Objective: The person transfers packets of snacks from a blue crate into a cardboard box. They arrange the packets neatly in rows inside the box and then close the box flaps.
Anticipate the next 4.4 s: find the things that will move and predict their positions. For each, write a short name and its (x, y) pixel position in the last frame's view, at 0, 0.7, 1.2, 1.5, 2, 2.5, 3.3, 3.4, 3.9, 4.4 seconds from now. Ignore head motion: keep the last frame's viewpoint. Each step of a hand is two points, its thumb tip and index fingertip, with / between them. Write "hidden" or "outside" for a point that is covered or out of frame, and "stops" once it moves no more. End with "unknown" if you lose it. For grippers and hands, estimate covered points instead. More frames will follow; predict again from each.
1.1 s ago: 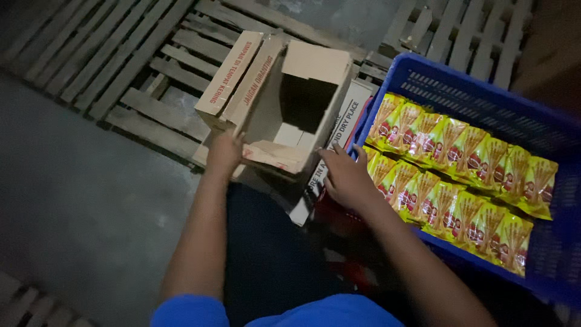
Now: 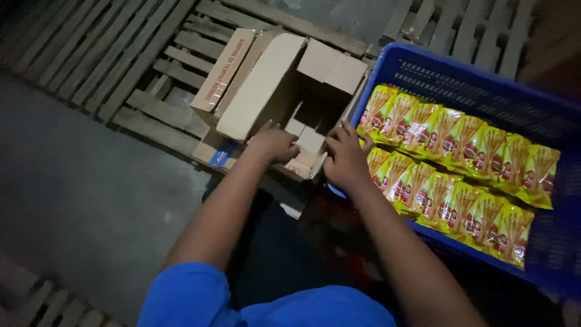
open cardboard box: (304, 109) (290, 114) (291, 111) (298, 115) (302, 116) (294, 123) (298, 122) (298, 121) (299, 125) (297, 117)
left hand: (298, 146)/(296, 142) (273, 173)/(276, 150) (271, 172)/(265, 173) (272, 175)/(264, 174) (295, 140)/(288, 141) (313, 60)/(311, 70) (334, 73)/(340, 67) (336, 74)/(341, 68) (316, 101)/(317, 92) (289, 177)/(286, 177)
right hand: (330, 160)/(327, 156) (328, 159)/(326, 153) (330, 160)/(329, 155) (329, 163)/(328, 159) (334, 163)/(330, 150) (341, 155)/(341, 131) (341, 155)/(342, 134) (342, 155)/(342, 134) (341, 160)/(342, 139) (341, 156)/(342, 134)

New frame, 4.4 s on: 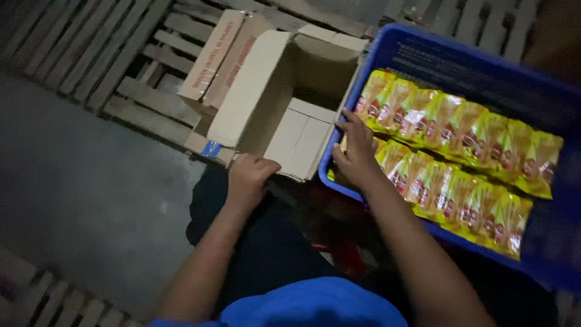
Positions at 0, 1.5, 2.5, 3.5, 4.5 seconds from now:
yellow snack packet: (543, 163) (547, 157) (443, 186) (315, 110) (306, 102)
yellow snack packet: hidden hidden hidden (436, 206) (447, 233)
left hand: (281, 170)/(278, 170) (367, 180)/(361, 185) (403, 196)/(417, 174) (298, 104)/(301, 101) (330, 106)/(308, 100)
right hand: (335, 147)/(336, 125) (514, 176)/(548, 171) (452, 210)/(453, 189) (433, 206)/(433, 193) (462, 255)/(454, 239)

